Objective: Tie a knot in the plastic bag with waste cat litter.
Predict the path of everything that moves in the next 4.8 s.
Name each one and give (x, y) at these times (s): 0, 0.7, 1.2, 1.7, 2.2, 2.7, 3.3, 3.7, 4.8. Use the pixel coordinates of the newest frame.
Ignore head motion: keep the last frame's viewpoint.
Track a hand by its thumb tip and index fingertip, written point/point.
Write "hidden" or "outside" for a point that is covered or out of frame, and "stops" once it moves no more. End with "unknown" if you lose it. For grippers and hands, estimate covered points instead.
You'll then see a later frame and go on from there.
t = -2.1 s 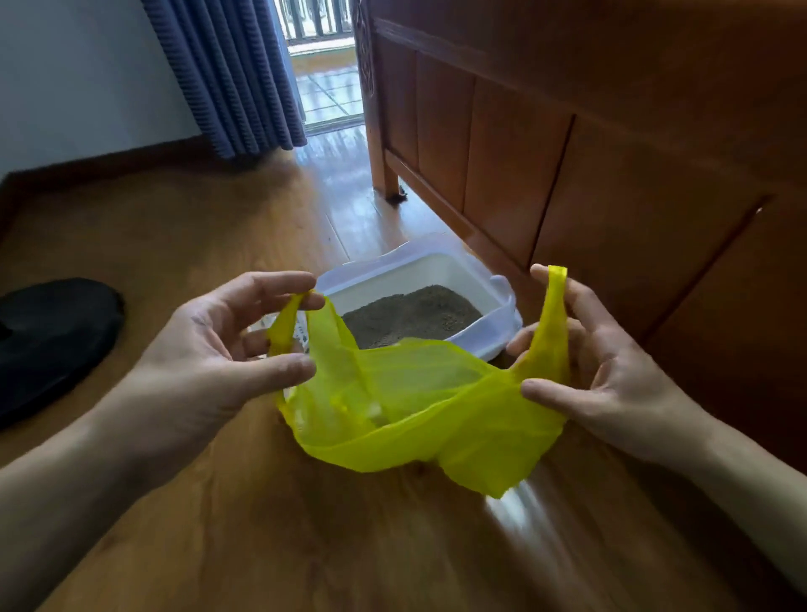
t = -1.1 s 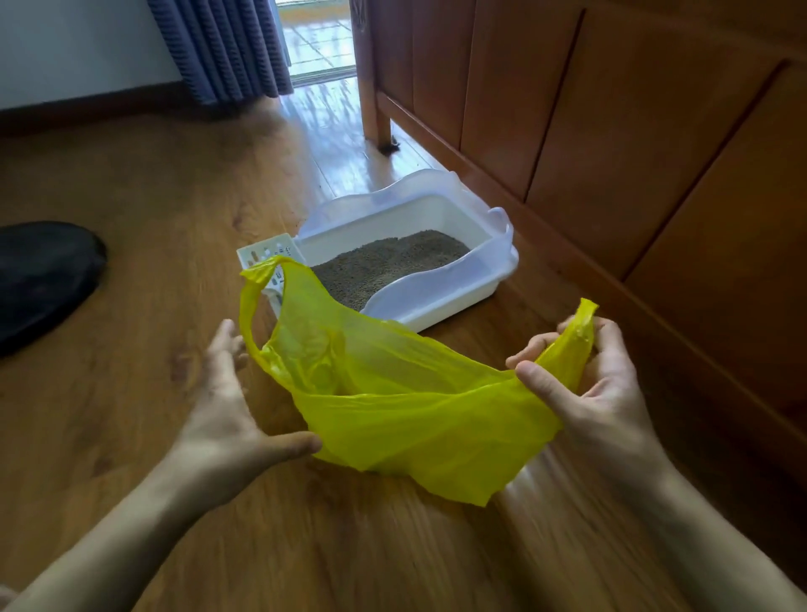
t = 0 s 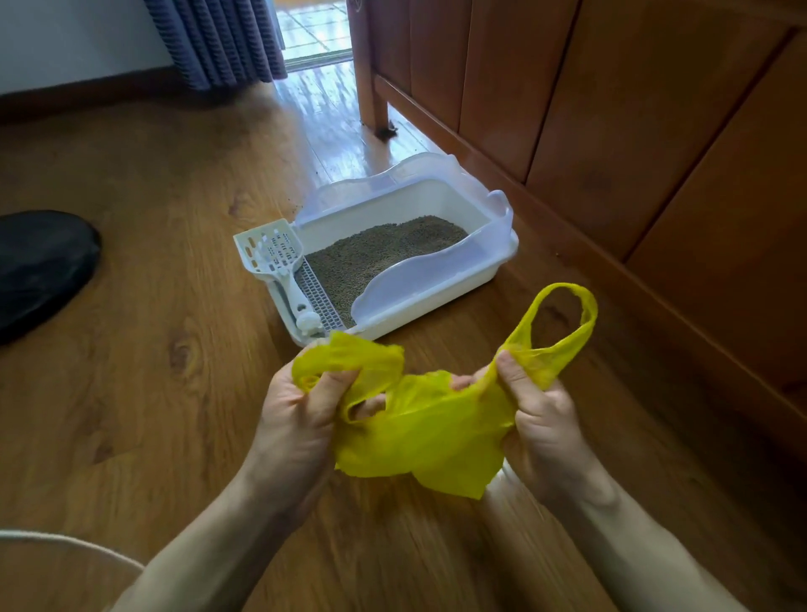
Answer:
yellow plastic bag: (426, 427) (425, 463) (424, 480) (407, 510) (408, 530) (406, 525) (423, 512) (420, 499) (425, 487)
left hand: (361, 362)/(377, 385) (338, 359)/(339, 397) (364, 388)/(361, 421) (407, 420)/(403, 462) (410, 480)/(422, 490) (434, 422)/(430, 470) (430, 449)/(425, 392) (406, 413)/(404, 446) (428, 430)/(442, 447)
right hand: (493, 351)/(467, 382) (492, 395)/(484, 422) (501, 372)/(496, 399) (411, 428)/(405, 457) (400, 440)/(389, 451) (395, 470)/(401, 401) (421, 448)/(450, 446) (425, 436)/(429, 439) (416, 441)/(466, 462)

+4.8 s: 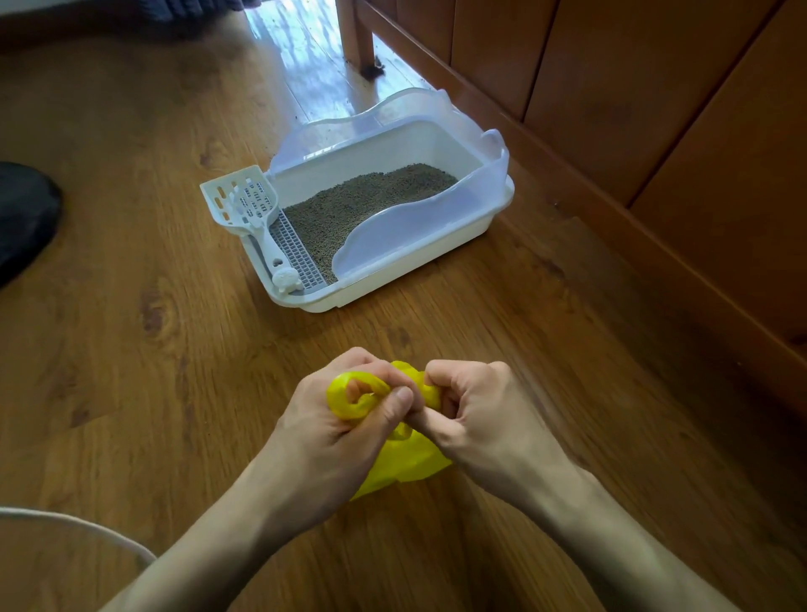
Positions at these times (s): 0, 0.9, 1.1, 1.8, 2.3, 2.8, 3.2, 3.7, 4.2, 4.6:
yellow plastic bag: (403, 448) (408, 440) (398, 437) (423, 397) (410, 403) (405, 410) (402, 425) (410, 483) (413, 537) (429, 523)
left hand: (407, 389)/(422, 406) (397, 386)/(412, 417) (354, 361)/(363, 407) (359, 380)/(324, 336) (341, 347)/(357, 355) (315, 320)/(331, 346) (299, 334)/(312, 357) (381, 378)/(383, 411) (402, 435)/(402, 462) (427, 468)/(425, 467)
right hand: (395, 400)/(449, 421) (425, 373)/(431, 383) (436, 363)/(448, 387) (474, 336)/(471, 330) (456, 353)/(437, 356) (480, 320)/(478, 333) (491, 332)/(488, 347) (421, 350)/(426, 394) (372, 401)/(364, 403) (380, 403)/(370, 391)

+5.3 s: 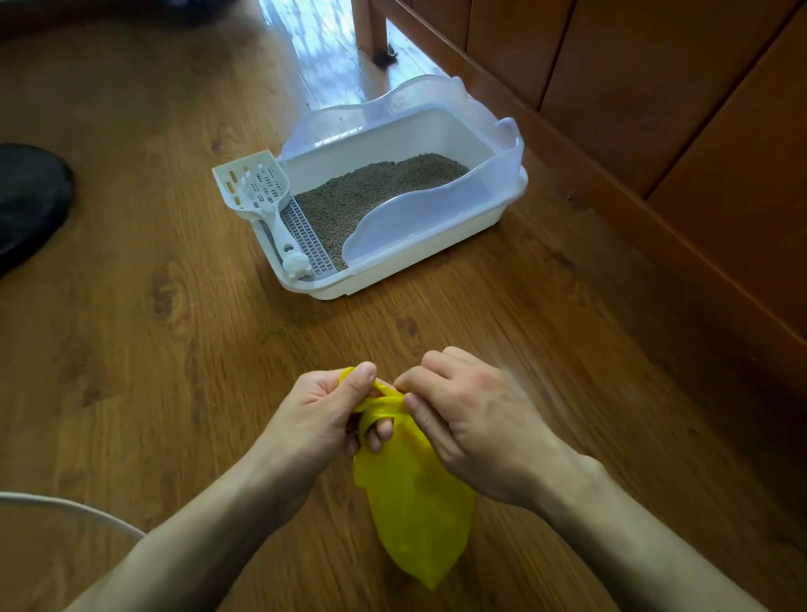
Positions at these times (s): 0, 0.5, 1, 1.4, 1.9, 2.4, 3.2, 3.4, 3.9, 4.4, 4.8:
yellow plastic bag: (414, 490) (415, 482) (411, 477) (413, 457) (422, 453) (412, 452) (389, 427) (384, 427) (384, 430) (381, 447) (381, 449)
left hand: (375, 361)/(401, 411) (388, 366)/(405, 396) (385, 362)/(410, 390) (404, 380)/(419, 402) (406, 398)/(421, 425) (396, 406)/(396, 392) (336, 371)/(338, 388) (349, 374)/(352, 368) (367, 383)/(344, 350) (373, 386)/(384, 372) (369, 378)/(390, 377)
right hand: (402, 393)/(396, 394) (408, 387)/(412, 397) (412, 408)/(398, 397) (415, 405)/(453, 411) (428, 398)/(414, 401) (429, 381)/(435, 393) (468, 371)/(474, 372) (461, 380)/(461, 362) (431, 385)/(427, 382) (411, 392)/(408, 394) (412, 393)/(411, 401)

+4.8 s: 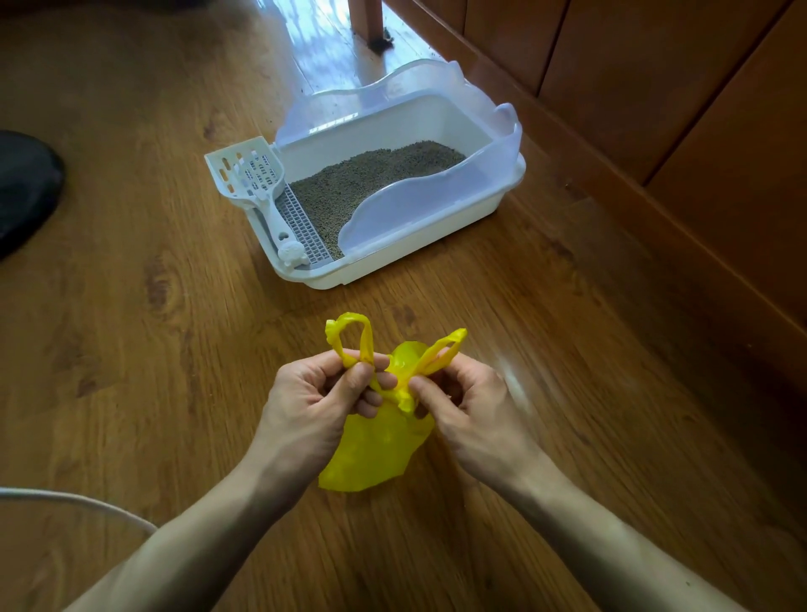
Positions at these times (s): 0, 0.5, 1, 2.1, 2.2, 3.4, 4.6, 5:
yellow plastic bag: (378, 435) (385, 458) (379, 448) (382, 472) (379, 472) (374, 448) (411, 487) (388, 452)
left hand: (365, 365)/(387, 364) (363, 359)/(387, 380) (354, 358)/(377, 380) (416, 391)/(398, 428) (401, 371)/(401, 422) (385, 381)/(393, 376) (416, 409)/(414, 394) (407, 395)/(396, 384)
right hand: (409, 380)/(408, 388) (407, 375)/(406, 388) (418, 373)/(425, 387) (395, 394)/(400, 385) (389, 398)/(385, 375) (393, 410)/(392, 386) (415, 394)/(430, 395) (409, 394)/(397, 365)

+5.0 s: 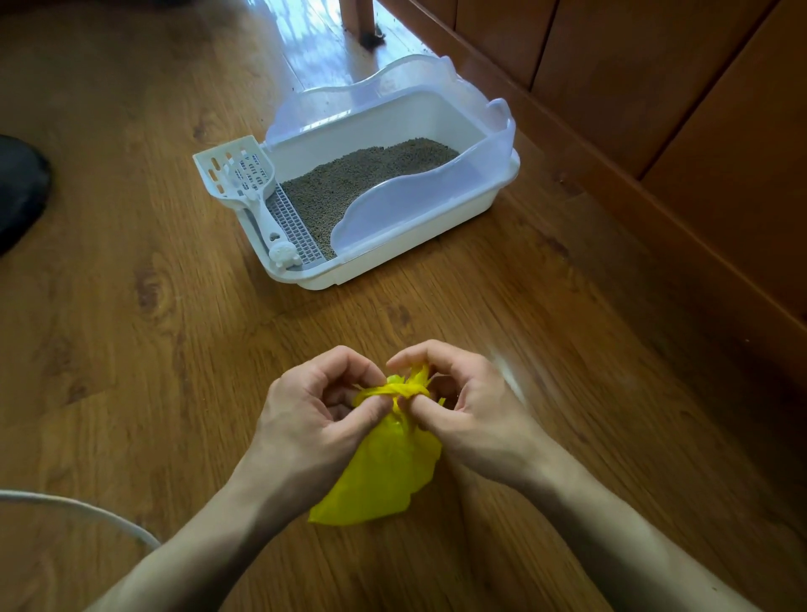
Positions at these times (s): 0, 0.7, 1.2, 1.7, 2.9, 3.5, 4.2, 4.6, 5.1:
yellow plastic bag: (382, 457) (386, 412) (386, 409) (388, 398) (405, 383) (365, 475) (375, 437) (380, 403) (385, 197)
left hand: (400, 399)/(389, 387) (351, 373)/(352, 377) (342, 360)/(348, 356) (362, 366)/(353, 333) (382, 390)/(424, 349) (406, 394)/(405, 386) (388, 376)/(387, 373) (378, 329)/(370, 332) (383, 117)/(376, 131)
right hand: (403, 397)/(390, 368) (434, 360)/(440, 368) (444, 346)/(437, 337) (435, 343)/(424, 324) (417, 349)/(420, 296) (393, 390)/(380, 327) (409, 360)/(405, 357) (405, 327)/(417, 339) (425, 131)/(436, 140)

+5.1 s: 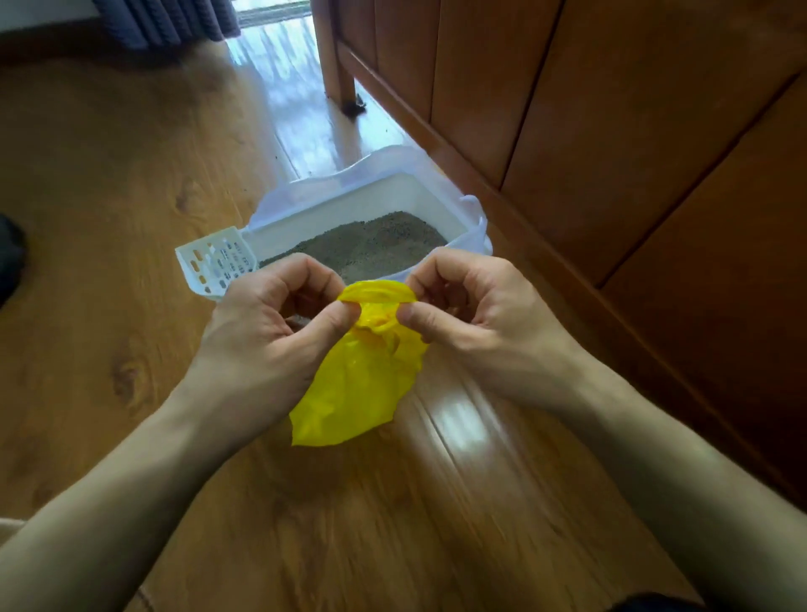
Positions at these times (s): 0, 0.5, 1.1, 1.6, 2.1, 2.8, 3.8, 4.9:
yellow plastic bag: (361, 372) (370, 103) (373, 342) hidden hidden hidden hidden hidden
left hand: (358, 303)/(352, 309) outside (371, 229)/(362, 240) unknown
right hand: (399, 306)/(409, 311) outside (419, 208)/(434, 229) unknown

